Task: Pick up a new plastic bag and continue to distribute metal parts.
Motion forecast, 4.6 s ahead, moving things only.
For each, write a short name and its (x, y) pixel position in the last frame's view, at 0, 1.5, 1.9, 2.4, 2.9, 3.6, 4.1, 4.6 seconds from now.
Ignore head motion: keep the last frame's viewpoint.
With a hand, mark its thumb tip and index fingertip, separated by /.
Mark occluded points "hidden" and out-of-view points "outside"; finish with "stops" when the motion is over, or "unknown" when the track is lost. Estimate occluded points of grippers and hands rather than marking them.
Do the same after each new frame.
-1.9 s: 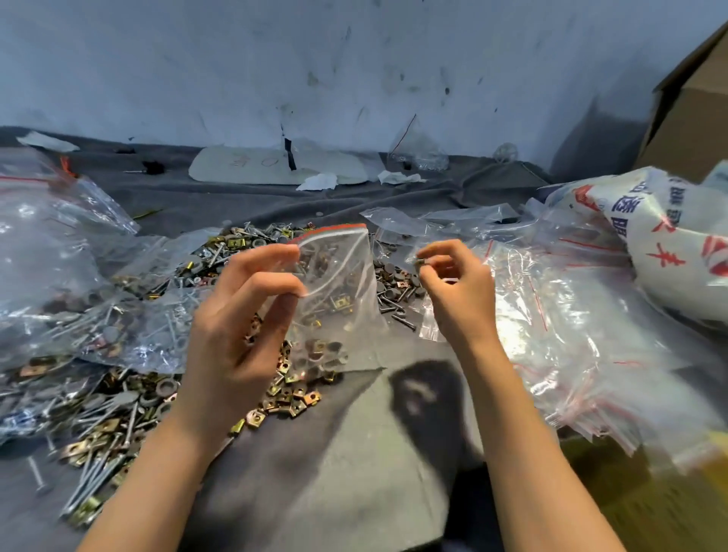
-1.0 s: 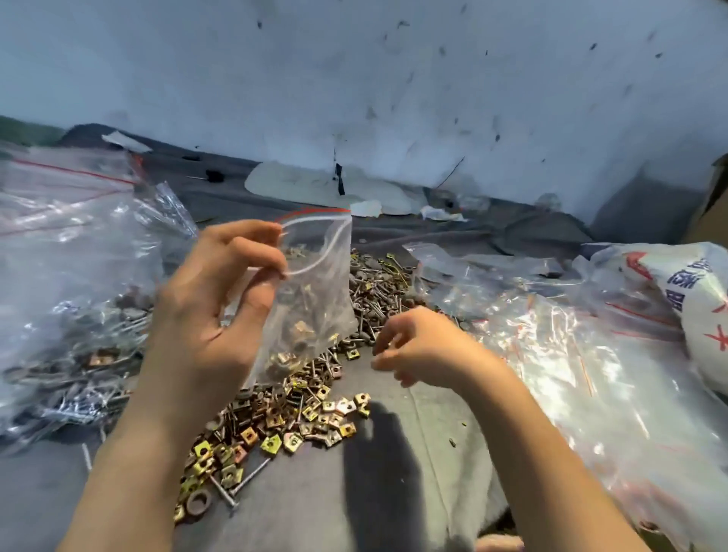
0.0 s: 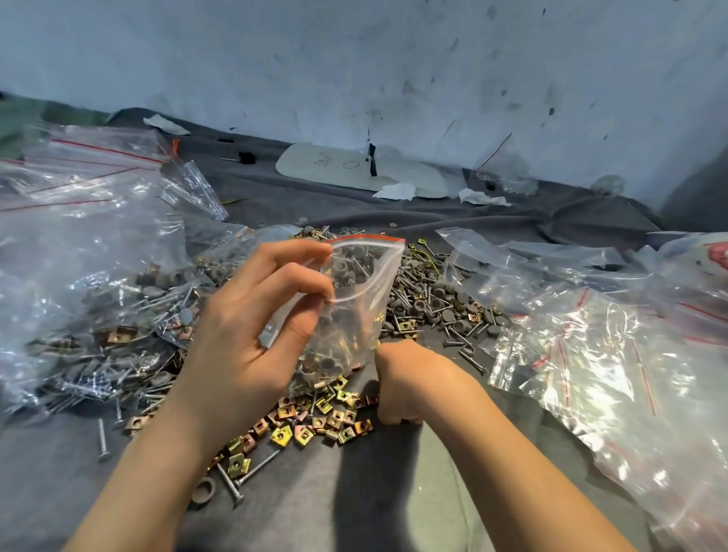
clear zip bag with red strip: (347, 307) (342, 305) (346, 306) (372, 315) (362, 311) (365, 314) (356, 315) (322, 306)
short silver screw: (472, 362) (472, 362) (472, 362) (472, 362) (436, 307) (389, 237) hidden hidden
left hand: (318, 298)/(333, 301) (315, 298)/(329, 301) (320, 297)/(333, 300) (347, 317)/(365, 318) (336, 310)/(350, 312) (340, 312)/(351, 314) (331, 301)/(345, 304) (279, 271)/(293, 266)
right hand: (392, 396)/(386, 387) (362, 435)/(362, 400) (382, 345)/(387, 347) (452, 202)/(447, 223) (462, 349)/(450, 332) (409, 227)/(400, 220) (448, 358)/(454, 353) (436, 321)/(432, 321)

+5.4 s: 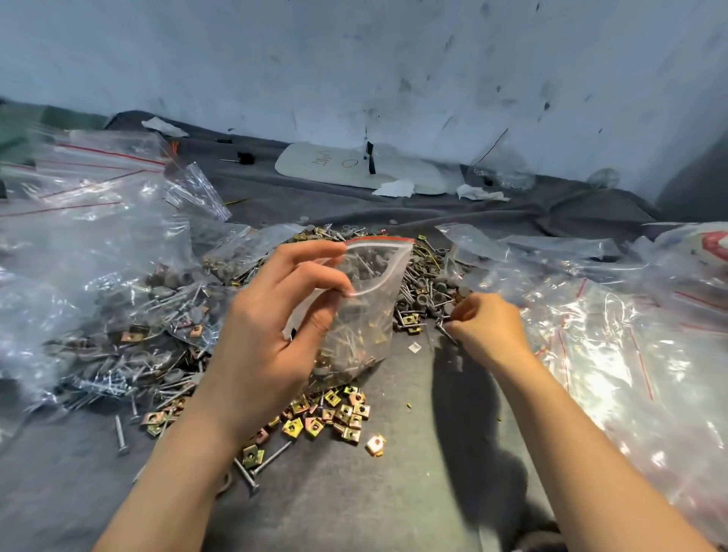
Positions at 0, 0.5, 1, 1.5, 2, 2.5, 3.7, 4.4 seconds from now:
clear zip bag with red strip: (362, 307) (367, 309) (366, 309) (355, 307) (353, 307) (359, 308) (337, 296) (351, 313)
left hand: (338, 294)/(350, 291) (345, 299)/(358, 297) (346, 301)/(359, 297) (336, 294)/(347, 291) (330, 297)/(343, 292) (343, 295)/(355, 294) (312, 285)/(325, 281) (333, 297)/(345, 292)
right hand: (453, 329)/(447, 323) (431, 254)/(426, 250) (467, 224)/(471, 203) (426, 333)/(416, 329) (398, 336)/(403, 339) (419, 262)/(419, 253) (279, 435)/(278, 430) (439, 248)/(427, 239)

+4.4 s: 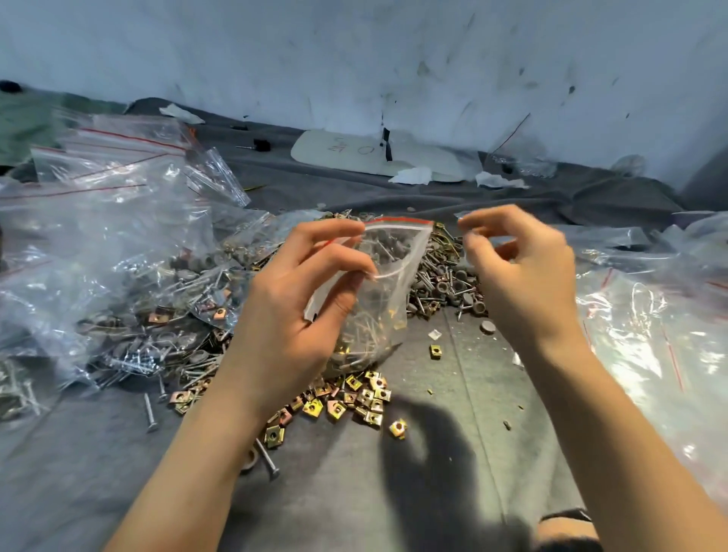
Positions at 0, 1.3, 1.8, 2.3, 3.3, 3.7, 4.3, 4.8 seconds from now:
clear zip bag with red strip: (378, 296) (371, 293) (378, 297) (377, 300) (374, 313) (375, 316) (379, 319) (382, 322)
left hand: (359, 279)/(372, 275) (356, 275)/(367, 273) (366, 279)/(378, 276) (355, 281)/(371, 275) (341, 267)/(308, 186) (346, 269)/(316, 187) (353, 272)/(326, 189) (359, 276)/(344, 200)
right hand: (465, 231)/(453, 223) (458, 325)/(456, 323) (427, 214)/(422, 188) (423, 263)/(407, 254) (424, 261)/(423, 258) (415, 264)/(417, 264) (411, 271)/(417, 270) (397, 276)/(400, 274)

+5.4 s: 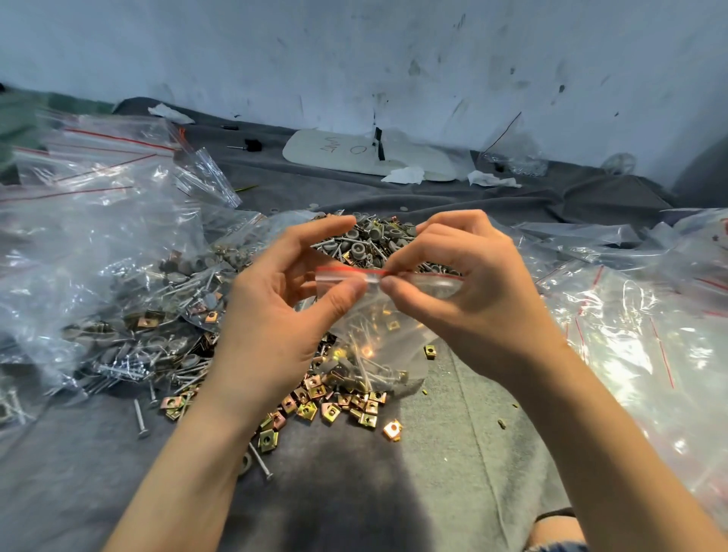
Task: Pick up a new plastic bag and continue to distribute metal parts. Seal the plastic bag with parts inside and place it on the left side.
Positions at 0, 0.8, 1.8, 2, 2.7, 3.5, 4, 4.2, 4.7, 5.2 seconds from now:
clear zip bag with red strip: (381, 330) (381, 330) (381, 323) (379, 320) (410, 302) (161, 228) stops
small clear zip bag: hidden hidden hidden hidden hidden hidden (607, 270) (557, 233) (435, 256) (426, 289)
clear plastic bag: hidden hidden hidden hidden hidden hidden hidden (525, 261) (379, 335) (392, 357)
left hand: (366, 282)/(357, 213) (377, 282)/(345, 199) (344, 279)/(350, 231) (339, 271)/(344, 226) (395, 242)/(395, 200) (107, 104)/(78, 41) (361, 234)/(366, 187) (369, 286)/(385, 252) (374, 289)/(359, 258) (366, 326)/(396, 324)
right hand: (373, 284)/(377, 278) (367, 283)/(378, 276) (412, 280)/(448, 290) (428, 257)/(473, 294) (450, 229)/(458, 260) (550, 339)/(587, 336) (629, 271)/(666, 223) (584, 233)/(587, 202) (437, 250)/(424, 254) (432, 268)/(428, 283)

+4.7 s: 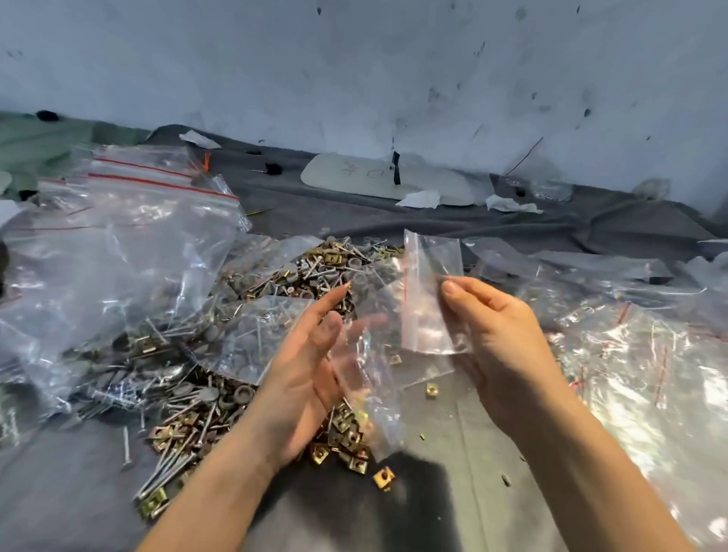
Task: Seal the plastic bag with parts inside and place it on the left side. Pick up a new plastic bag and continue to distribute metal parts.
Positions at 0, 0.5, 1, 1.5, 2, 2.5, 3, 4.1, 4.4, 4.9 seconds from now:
small clear zip bag: (432, 294) (422, 329) (398, 372) (382, 354) (351, 325) (367, 363) (394, 358) (419, 368) (378, 356) (314, 425)
clear plastic bag: (370, 376) (383, 400) (437, 401) (611, 370) hidden hidden hidden hidden hidden hidden
left hand: (359, 331)/(356, 290) (360, 362)/(389, 364) (401, 349)/(414, 350) (356, 341)/(372, 356) (345, 329)/(362, 352) (339, 330)/(338, 331) (387, 349)/(367, 324) (434, 404)/(413, 414) (325, 308)/(332, 342) (269, 364)/(273, 390)
right hand: (435, 287)/(420, 292) (429, 305)/(423, 323) (397, 334)/(411, 373) (621, 333)/(613, 323) (335, 347)/(344, 321) (390, 330)/(379, 335) (367, 361)/(402, 369) (432, 319)/(420, 328) (447, 290)/(447, 326) (376, 437)/(377, 429)

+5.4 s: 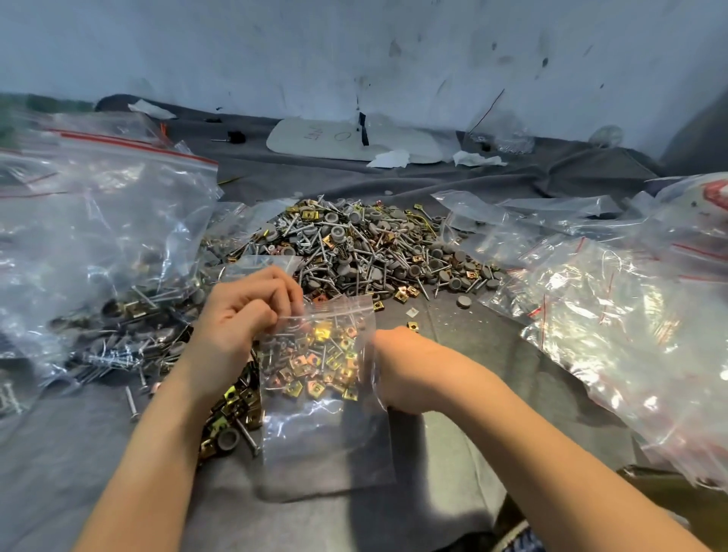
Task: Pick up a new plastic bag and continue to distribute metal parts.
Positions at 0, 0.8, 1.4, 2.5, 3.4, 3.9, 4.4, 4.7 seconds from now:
small clear zip bag: (322, 393) (366, 377) (355, 363) (365, 389) (364, 383) (354, 370) (340, 364) (361, 355)
brass square clip nut: hidden hidden (329, 419) (335, 424) (336, 414) (327, 410) (328, 412) (338, 389)
left hand: (280, 316)/(281, 335) (310, 322)/(317, 341) (286, 304)/(293, 322) (357, 309)/(351, 296) (350, 312)/(357, 296) (330, 309)/(338, 296) (332, 301)/(333, 290) (348, 312)/(348, 306)
right hand: (359, 381)/(363, 382) (380, 264)/(372, 270) (364, 364)/(355, 357) (377, 284)/(373, 276) (359, 289)/(355, 284) (374, 329)/(377, 327) (360, 369)/(359, 359) (375, 288)/(369, 282)

